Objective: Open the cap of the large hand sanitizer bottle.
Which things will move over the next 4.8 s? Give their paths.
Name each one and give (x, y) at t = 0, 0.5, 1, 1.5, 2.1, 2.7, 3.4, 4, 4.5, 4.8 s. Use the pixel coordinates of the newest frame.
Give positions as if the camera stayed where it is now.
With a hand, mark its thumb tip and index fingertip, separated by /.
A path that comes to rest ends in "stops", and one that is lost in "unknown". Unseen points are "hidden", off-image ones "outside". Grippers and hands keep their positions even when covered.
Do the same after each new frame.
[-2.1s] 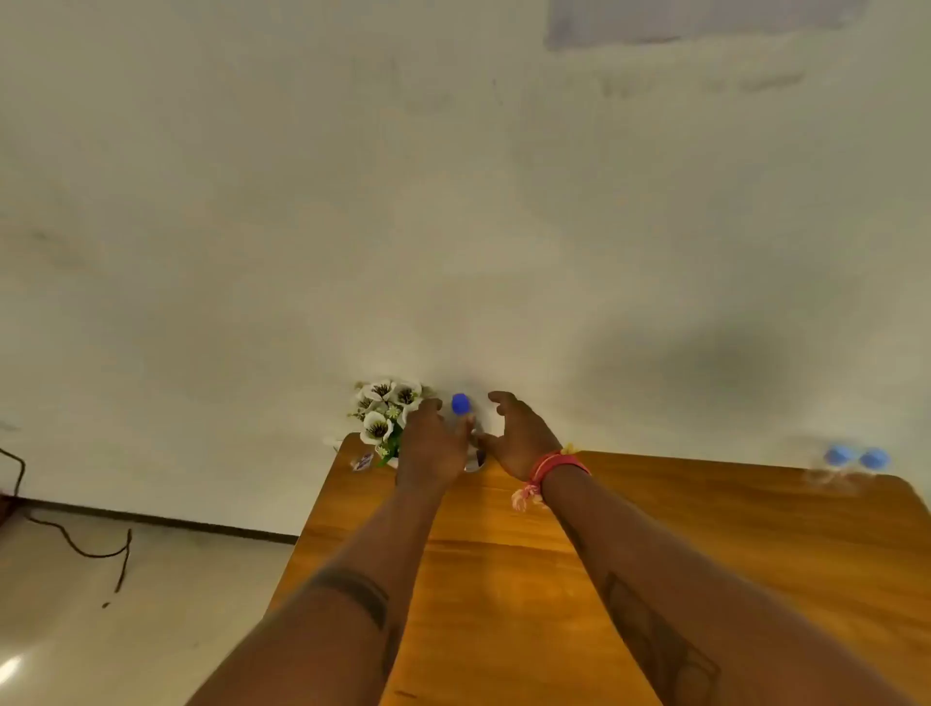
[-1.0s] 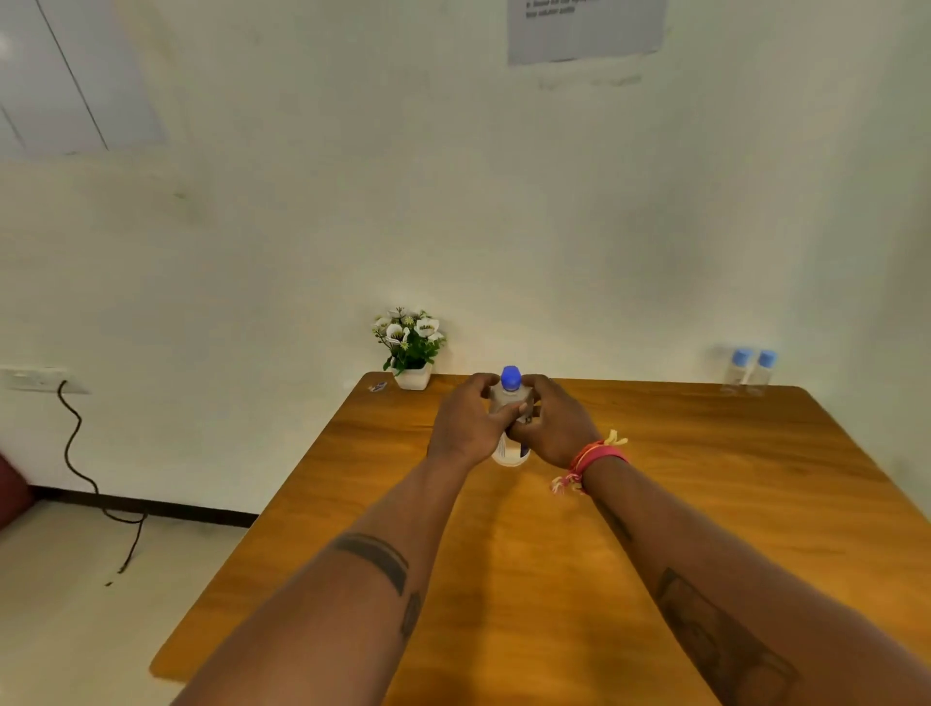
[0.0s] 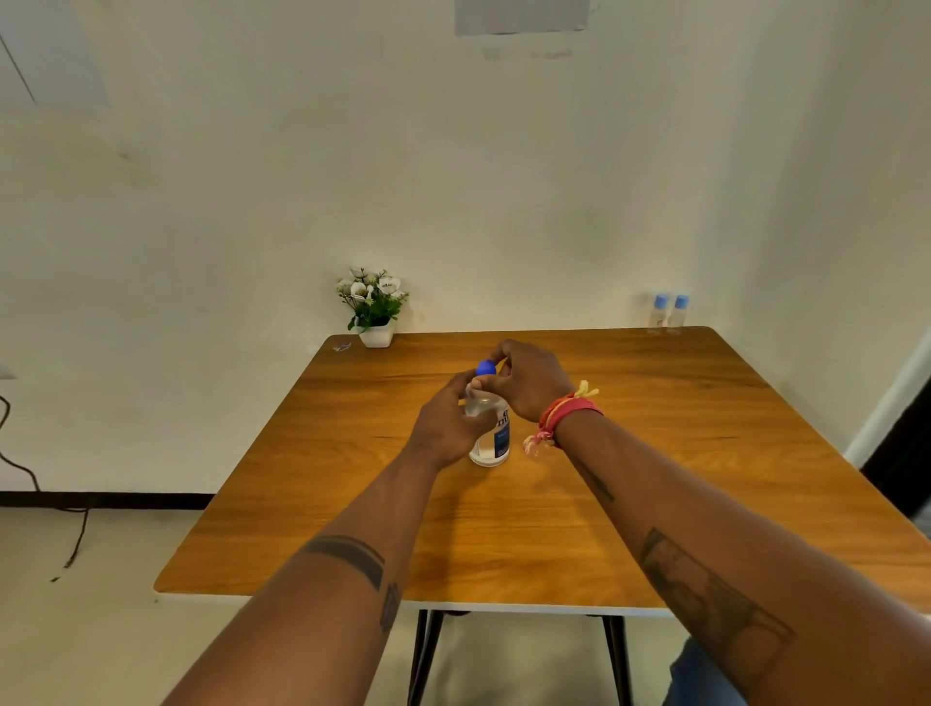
dark blue bottle cap: (486, 370) (485, 366) (483, 367) (485, 366) (483, 367) (485, 368) (484, 366) (497, 352) (515, 377) (514, 397)
right hand: (475, 379)/(490, 364) (465, 372)/(490, 353) (473, 372)/(484, 354) (478, 367)/(484, 356) (476, 369)/(484, 359) (469, 364)/(494, 353) (477, 369)/(485, 359) (496, 355)/(499, 346) (519, 371)/(525, 368) (512, 405)/(514, 386)

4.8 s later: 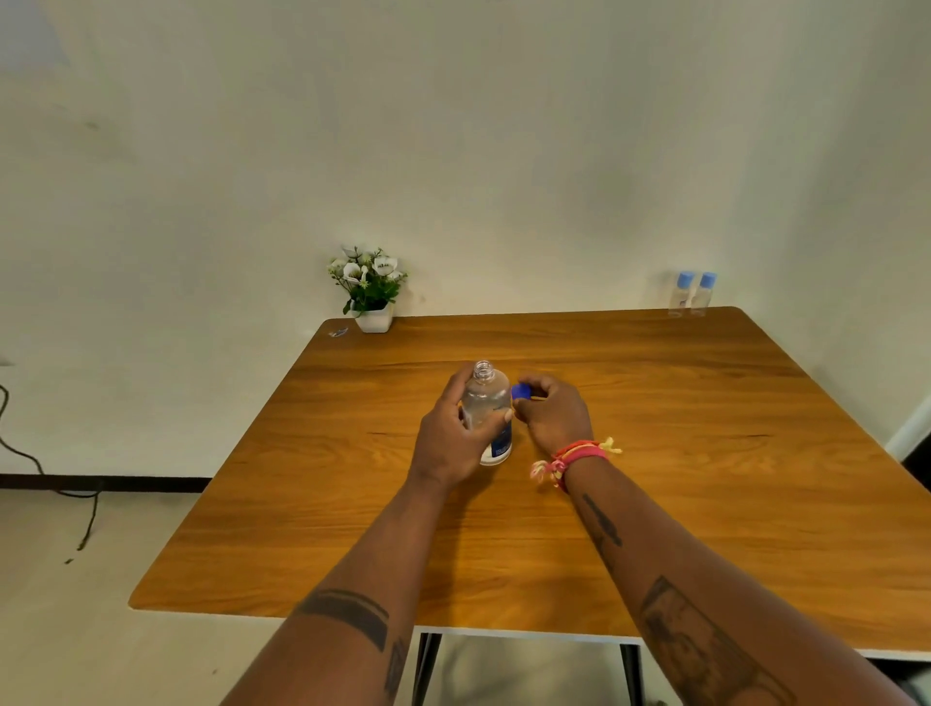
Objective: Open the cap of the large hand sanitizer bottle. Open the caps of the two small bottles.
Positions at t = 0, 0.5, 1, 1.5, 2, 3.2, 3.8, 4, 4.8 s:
dark blue bottle cap: (521, 392) (518, 407) stops
small clear bottle: (679, 300) (679, 300) (679, 300) (679, 300) (679, 300) (651, 335) (594, 489) (592, 484) (571, 515)
small clear bottle: (701, 300) (701, 300) (701, 300) (701, 300) (701, 300) (679, 343) (629, 488) (626, 478) hidden
small light blue cap: (685, 280) (685, 280) (685, 280) (685, 280) (685, 280) (656, 310) (597, 457) (596, 452) (575, 486)
small light blue cap: (707, 280) (707, 280) (707, 280) (707, 280) (707, 280) (690, 320) (634, 458) (632, 447) (636, 462)
left hand: (510, 413)/(477, 360) (508, 412)/(475, 358) (516, 420)/(452, 368) (613, 387)/(602, 376) (674, 317)/(661, 314) (665, 330)/(650, 324) (610, 485)/(585, 463) (608, 481)/(586, 465) (579, 515)/(571, 507)
right hand: (518, 400)/(522, 379) (513, 418)/(516, 395) (545, 419)/(550, 393) (640, 394)/(647, 380) (710, 320)/(718, 314) (674, 337)/(687, 334) (621, 485)/(635, 462) (622, 485)/(638, 462) (565, 505)/(595, 478)

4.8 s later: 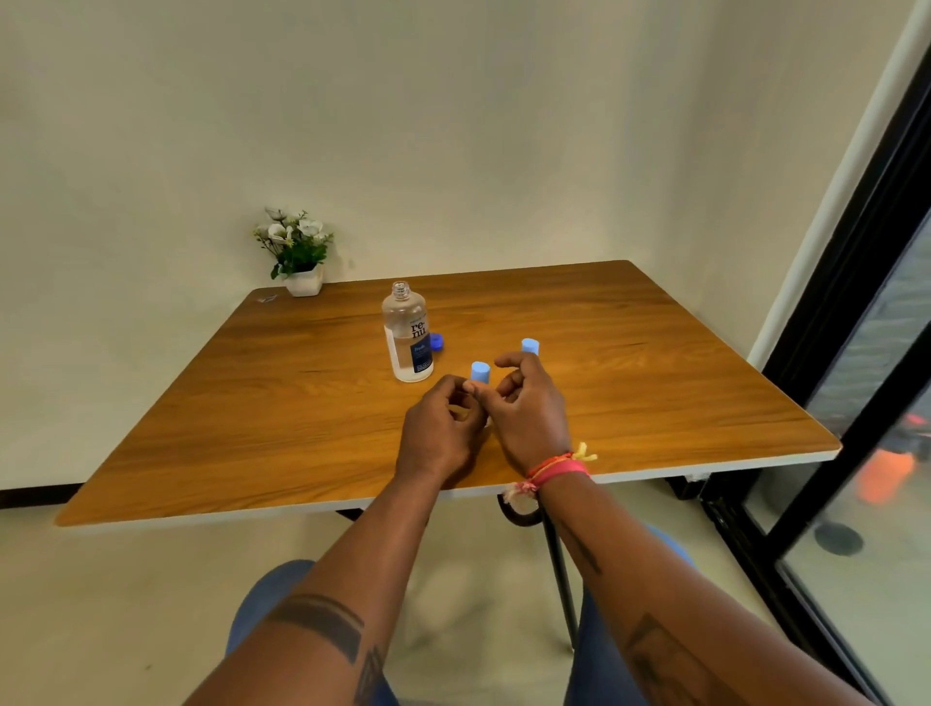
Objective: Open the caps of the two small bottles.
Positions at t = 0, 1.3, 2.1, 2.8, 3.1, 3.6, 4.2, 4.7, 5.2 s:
small clear bottle: (479, 399) (469, 401) (449, 395) (444, 393) (445, 393) (441, 390) (431, 383) stops
small light blue cap: (480, 373) (473, 374) (478, 389) (461, 382) (470, 381) (471, 375) (455, 371) stops
left hand: (483, 392)/(477, 390) (478, 393)/(478, 386) (457, 395)/(449, 381) (452, 392)/(445, 382) (453, 394)/(442, 381) (449, 389)/(435, 376) (438, 384)/(426, 373) (441, 385)/(413, 358) (482, 398)/(467, 388)
right hand: (469, 381)/(495, 361) (465, 374)/(473, 361) (473, 392)/(481, 380) (468, 381)/(470, 368) (471, 394)/(477, 365) (472, 388)/(477, 367) (459, 374)/(457, 365) (473, 386)/(475, 368) (513, 383)/(526, 375)

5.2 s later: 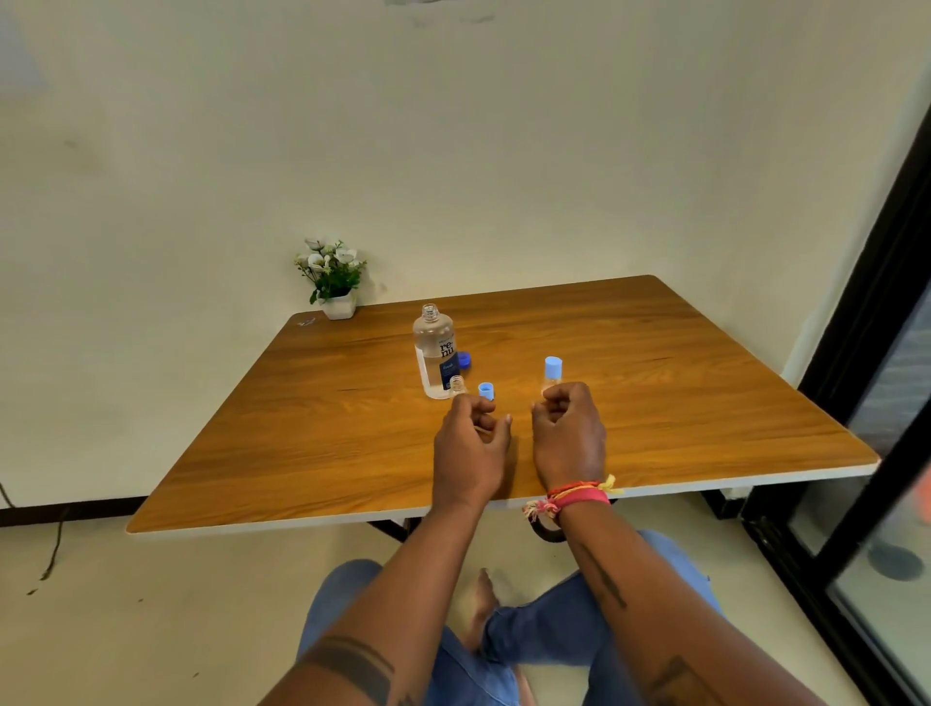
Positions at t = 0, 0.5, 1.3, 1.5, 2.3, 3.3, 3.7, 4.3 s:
small light blue cap: (553, 368) (548, 368) (543, 367) (545, 368) (543, 366) (569, 380) (567, 394) (567, 394)
left hand: (507, 416)/(493, 406) (545, 393)/(544, 373) (545, 385)/(546, 377) (538, 388)/(546, 376) (537, 389)/(541, 375) (540, 391)/(530, 376) (541, 387)/(525, 371) (503, 407)/(492, 391)
right hand: (538, 401)/(550, 393) (533, 372)/(552, 357) (540, 374)/(546, 358) (535, 374)/(555, 354) (532, 373)/(548, 351) (568, 384)/(569, 374) (565, 397)/(578, 370) (524, 400)/(526, 372)

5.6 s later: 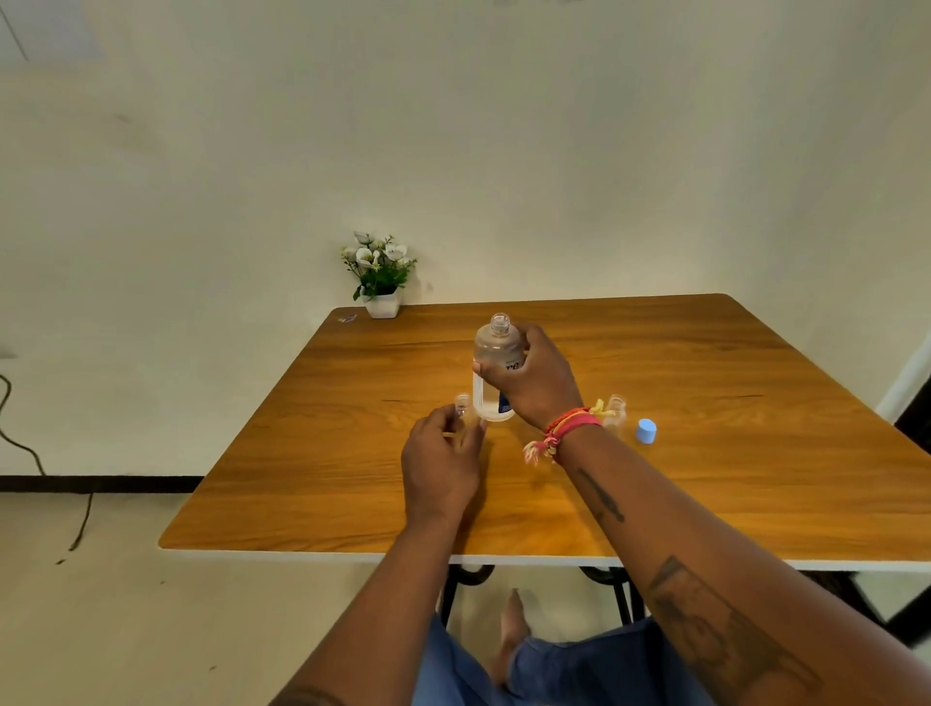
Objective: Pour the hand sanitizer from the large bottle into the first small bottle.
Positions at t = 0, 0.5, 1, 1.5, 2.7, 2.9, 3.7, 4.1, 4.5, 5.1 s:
large clear sanitizer bottle: (498, 370) (577, 330) (636, 290) (641, 290) (645, 290) (648, 288) (652, 284) (656, 278) stops
small clear bottle: (463, 419) (493, 372) (541, 330) (559, 333) (565, 343) (567, 344) (575, 344) stops
left hand: (481, 414)/(466, 410) (513, 370)/(500, 370) (559, 322)/(519, 294) (582, 321)/(537, 292) (585, 336)/(548, 308) (586, 335)/(549, 307) (595, 336)/(557, 309) stops
right hand: (475, 362)/(504, 329) (543, 339)/(563, 289) (594, 321)/(605, 243) (599, 326)/(603, 246) (616, 330)/(607, 240) (618, 329)/(609, 236) (627, 327)/(614, 236) (633, 321)/(617, 229) stops

